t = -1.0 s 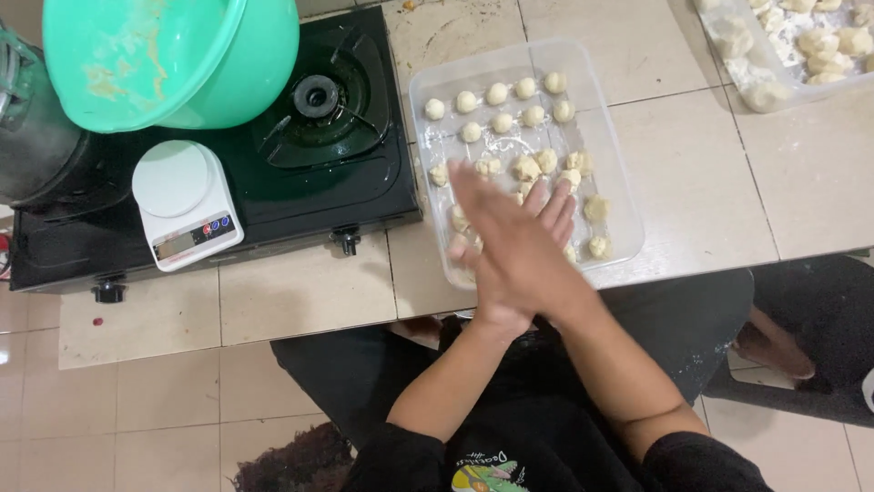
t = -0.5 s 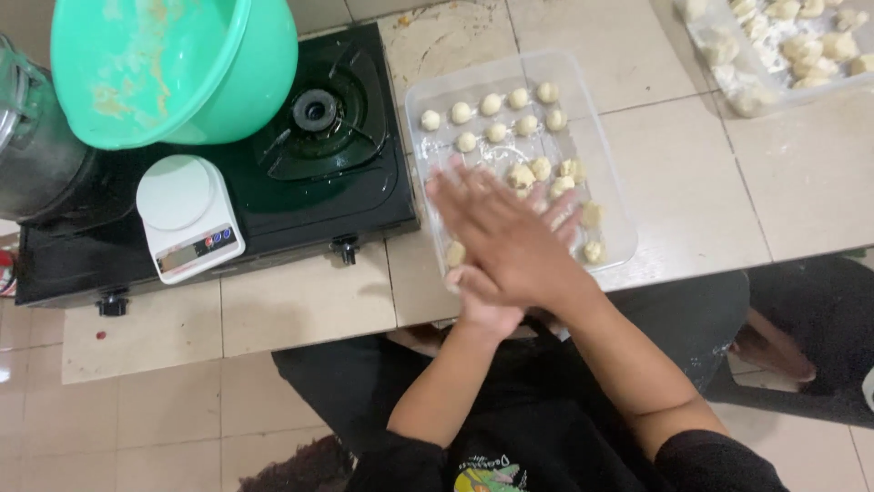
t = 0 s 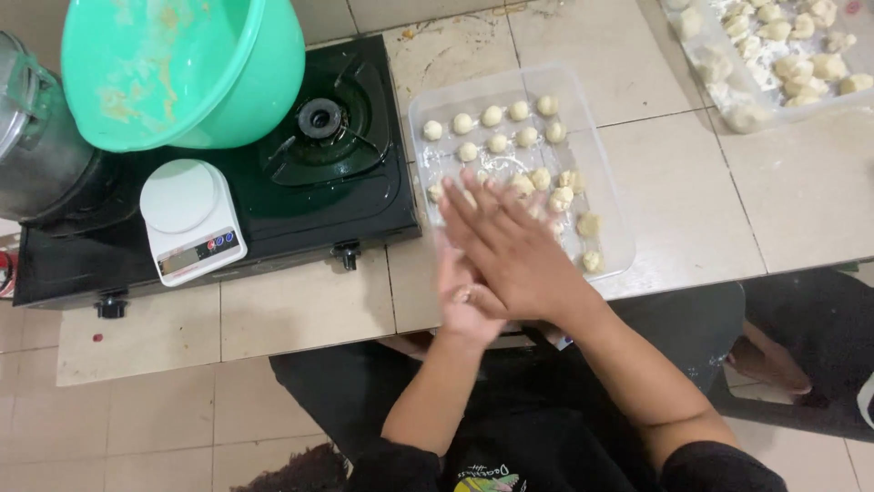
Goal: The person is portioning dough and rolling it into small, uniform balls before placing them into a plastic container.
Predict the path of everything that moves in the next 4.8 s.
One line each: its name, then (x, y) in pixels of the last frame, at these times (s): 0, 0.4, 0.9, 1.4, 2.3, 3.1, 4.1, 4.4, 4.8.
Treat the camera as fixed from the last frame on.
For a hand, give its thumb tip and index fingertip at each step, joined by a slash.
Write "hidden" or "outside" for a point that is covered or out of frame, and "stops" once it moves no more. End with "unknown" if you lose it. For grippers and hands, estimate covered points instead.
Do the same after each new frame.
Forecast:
smooth round dough ball: hidden hidden hidden hidden (465, 243) (473, 220) (473, 229) (459, 217) (447, 192)
left hand: (403, 210)/(461, 189) (442, 262)/(511, 177) (451, 211)/(517, 185) (448, 224)/(499, 212) (455, 216)/(463, 197) (467, 223)/(477, 188) (459, 217)/(476, 185) (431, 213)/(445, 185) (398, 220)/(399, 203)
right hand: (451, 305)/(437, 208) (447, 309)/(427, 195) (450, 287)/(435, 195) (461, 272)/(451, 192) (497, 238)/(491, 191) (472, 242)/(495, 194) (473, 247)/(464, 216) (465, 230)/(449, 205) (439, 161)/(432, 150)

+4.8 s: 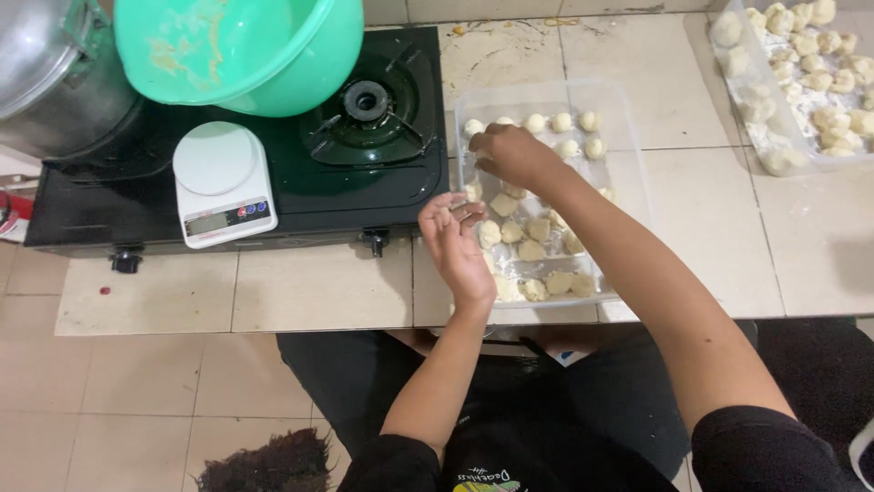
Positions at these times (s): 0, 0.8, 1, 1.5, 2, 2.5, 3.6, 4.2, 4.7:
smooth round dough ball: (497, 195) (475, 157) stops
small lumpy dough piece: (472, 191) (472, 191) (486, 196) (525, 209) (532, 233) (556, 264) (551, 246) (532, 244) (540, 255)
left hand: (445, 216)/(447, 200) (449, 214)/(461, 210) (452, 212)/(463, 211) (516, 205)/(535, 202) (538, 224)/(542, 219) (570, 262)/(581, 256) (548, 231)/(562, 226) (539, 219)/(550, 236) (552, 232)/(565, 256)
right hand: (480, 164)/(474, 151) (477, 168)/(471, 148) (480, 204)/(477, 195) (530, 216)/(524, 197) (545, 248)/(543, 228) (561, 264)/(577, 238) (558, 242)/(582, 243) (545, 265)/(553, 231) (553, 247)/(576, 219)

